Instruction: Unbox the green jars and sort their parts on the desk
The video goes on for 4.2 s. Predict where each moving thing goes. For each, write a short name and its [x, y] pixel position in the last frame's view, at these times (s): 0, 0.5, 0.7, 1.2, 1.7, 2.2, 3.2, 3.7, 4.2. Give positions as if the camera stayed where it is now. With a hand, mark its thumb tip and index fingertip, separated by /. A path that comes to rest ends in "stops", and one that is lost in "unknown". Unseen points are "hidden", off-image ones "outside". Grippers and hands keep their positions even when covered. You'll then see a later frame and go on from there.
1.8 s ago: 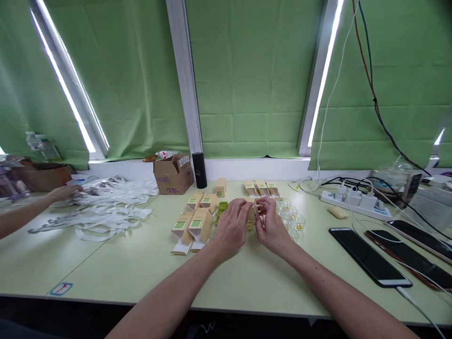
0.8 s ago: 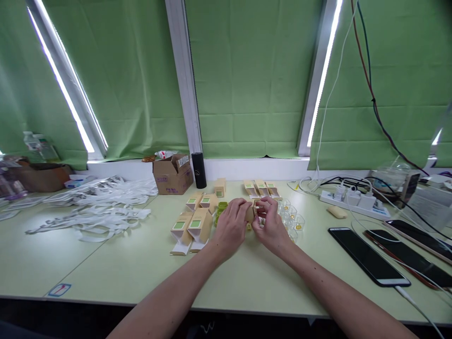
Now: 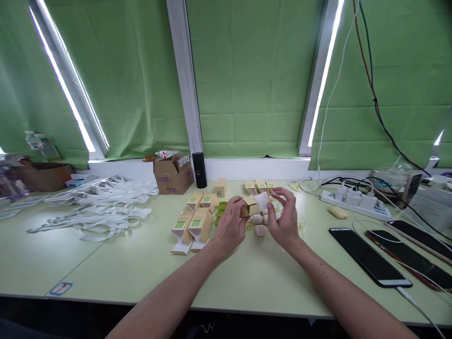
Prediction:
tan carton with green label: [249, 207] [248, 207] [247, 207] [247, 207] [246, 206] [244, 207] [235, 200] [228, 191] [231, 193]
green jar lid with gold ring: hidden hidden hidden hidden [251, 209] [255, 209] [262, 208] [247, 242] [248, 243]
clear plastic jar body: hidden hidden hidden hidden hidden hidden [255, 205] [247, 251] [248, 253]
left hand: [244, 217]/[247, 206] [244, 216]/[246, 193] [244, 216]/[245, 192] [242, 215]/[243, 191] [241, 215]/[242, 191] [243, 217]/[255, 199] [235, 208]/[233, 190] [230, 195]/[229, 190] [226, 196]/[232, 194]
right hand: [270, 204]/[275, 192] [273, 209]/[262, 197] [271, 211]/[258, 199] [263, 212]/[253, 203] [258, 215]/[251, 208] [256, 211]/[255, 210] [267, 200]/[269, 204] [250, 237]/[251, 238] [248, 234]/[247, 235]

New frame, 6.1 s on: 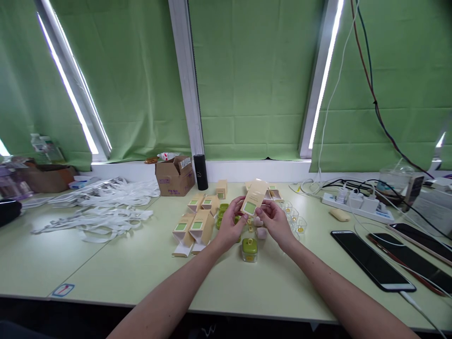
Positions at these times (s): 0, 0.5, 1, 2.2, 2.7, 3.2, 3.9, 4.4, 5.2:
tan carton with green label: [254, 199] [252, 200] [252, 201] [254, 197] [253, 199] [254, 197] [254, 198] [240, 185] [241, 188]
left hand: [251, 214]/[247, 198] [249, 214]/[246, 198] [248, 215]/[246, 199] [248, 215]/[246, 200] [249, 213]/[245, 200] [252, 211]/[250, 200] [249, 208]/[245, 219] [233, 190]/[233, 201] [239, 189]/[235, 189]
right hand: [256, 207]/[259, 203] [254, 211]/[256, 203] [253, 212]/[255, 204] [259, 206]/[257, 204] [258, 205]/[255, 204] [260, 204]/[254, 206] [259, 204]/[259, 204] [266, 201]/[264, 207] [257, 210]/[256, 220]

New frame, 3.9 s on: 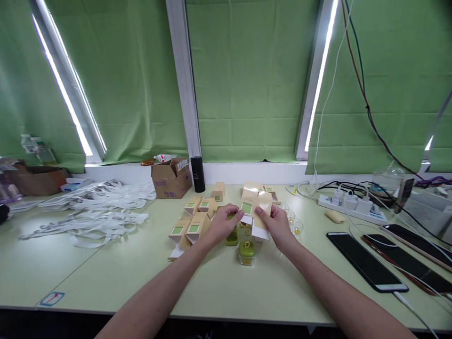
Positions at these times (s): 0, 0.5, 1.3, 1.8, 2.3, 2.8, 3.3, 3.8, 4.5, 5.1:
tan carton with green label: [251, 202] [237, 188] [239, 191] [242, 192] stops
green jar lid with gold ring: [246, 249] [246, 249] [246, 249] [246, 249] [246, 249] [246, 249] [247, 248] [243, 207] [250, 202] [245, 207]
clear plastic jar body: [246, 259] [246, 259] [246, 259] [246, 259] [246, 259] [246, 259] [247, 259] [248, 208] [252, 210] [246, 215]
left hand: [246, 211]/[242, 222] [231, 193]/[230, 203] [237, 191]/[233, 191] [241, 193]/[237, 193] [246, 190]/[242, 191] [243, 195]/[244, 192] [242, 262]/[250, 241] [246, 209]/[245, 203] [240, 204]/[241, 202] [245, 220]/[240, 204]
right hand: [256, 207]/[256, 207] [263, 203]/[261, 209] [254, 213]/[253, 223] [253, 216]/[252, 226] [253, 217]/[251, 227] [260, 207]/[258, 216] [262, 196]/[259, 203] [259, 209]/[257, 204] [257, 207]/[255, 203] [249, 217]/[251, 201]

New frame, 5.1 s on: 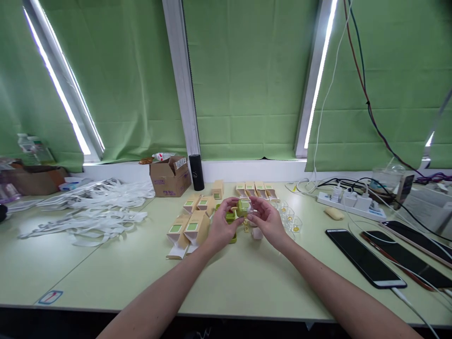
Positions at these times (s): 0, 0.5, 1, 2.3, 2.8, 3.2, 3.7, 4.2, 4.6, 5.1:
green jar lid with gold ring: [244, 205] [245, 215] [244, 216] [225, 202] [223, 203] [225, 202] [225, 203] [227, 203] [229, 204] [234, 212]
clear plastic jar body: [244, 213] [250, 209] [251, 213] [248, 214] [265, 192] [296, 211] [297, 234] [302, 237] stops
pale pink rounded insert: hidden hidden hidden [231, 201] [229, 202] [231, 201] [232, 202] [233, 202] [234, 204] [241, 211]
left hand: [244, 217]/[238, 202] [237, 219]/[246, 211] [242, 217]/[248, 210] [222, 196]/[221, 203] [222, 198]/[222, 204] [223, 198]/[223, 203] [224, 198]/[224, 203] [225, 198]/[224, 204] [229, 202]/[225, 207] [235, 207]/[230, 214]
right hand: [247, 215]/[250, 199] [253, 219]/[248, 203] [247, 224]/[245, 207] [253, 220]/[249, 205] [266, 200]/[270, 187] [303, 217]/[301, 219] [309, 239]/[304, 246] [304, 221]/[302, 216] [249, 212]/[239, 198] [242, 218]/[239, 205]

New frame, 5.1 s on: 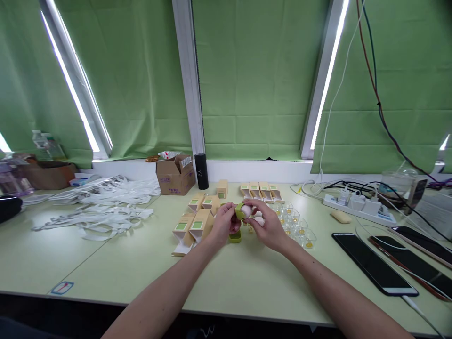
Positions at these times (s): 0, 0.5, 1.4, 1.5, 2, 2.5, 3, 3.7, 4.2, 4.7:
green jar lid with gold ring: [239, 211] [247, 207] [248, 209] [249, 209] [245, 210] [245, 212] [245, 211] [244, 210] [243, 212] [248, 209]
pale pink rounded insert: [246, 211] [252, 203] [249, 208] [249, 208] [250, 211] [250, 213] [249, 212] [249, 208] [248, 212] [253, 210]
left hand: [241, 207]/[236, 213] [247, 209]/[246, 220] [247, 208]/[244, 204] [248, 209]/[245, 204] [247, 215]/[248, 205] [244, 215]/[248, 207] [245, 214]/[249, 207] [247, 220]/[249, 201] [242, 217]/[243, 208] [244, 214]/[245, 207]
right hand: [247, 218]/[244, 205] [253, 205]/[251, 202] [252, 214]/[250, 202] [253, 214]/[250, 201] [253, 216]/[246, 206] [252, 216]/[246, 207] [253, 215]/[247, 208] [258, 217]/[243, 209] [246, 217]/[249, 208] [254, 216]/[250, 205]

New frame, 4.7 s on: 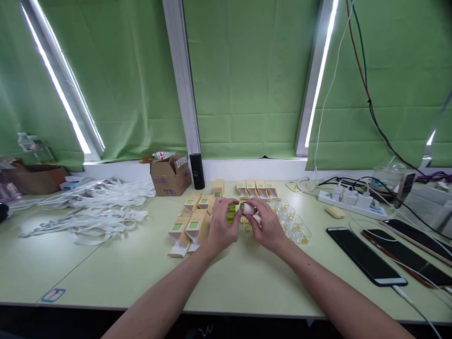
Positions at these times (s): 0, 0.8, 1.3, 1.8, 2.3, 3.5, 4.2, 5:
green jar lid with gold ring: [244, 208] [243, 211] [243, 211] [243, 211] [249, 210] hidden [248, 210] [251, 202]
pale pink rounded insert: [249, 209] [247, 212] [245, 211] [243, 208] [243, 210] [247, 214] [241, 209] [223, 197]
left hand: [240, 213]/[240, 206] [241, 213]/[244, 205] [240, 213]/[246, 206] [238, 209]/[242, 203] [244, 214]/[247, 201] [246, 217]/[251, 210] [241, 214]/[244, 205] [219, 195]/[223, 193]
right hand: [249, 215]/[246, 204] [247, 217]/[243, 207] [248, 215]/[242, 205] [245, 217]/[244, 201] [247, 215]/[244, 203] [251, 213]/[244, 207] [247, 217]/[243, 204] [252, 207]/[253, 196]

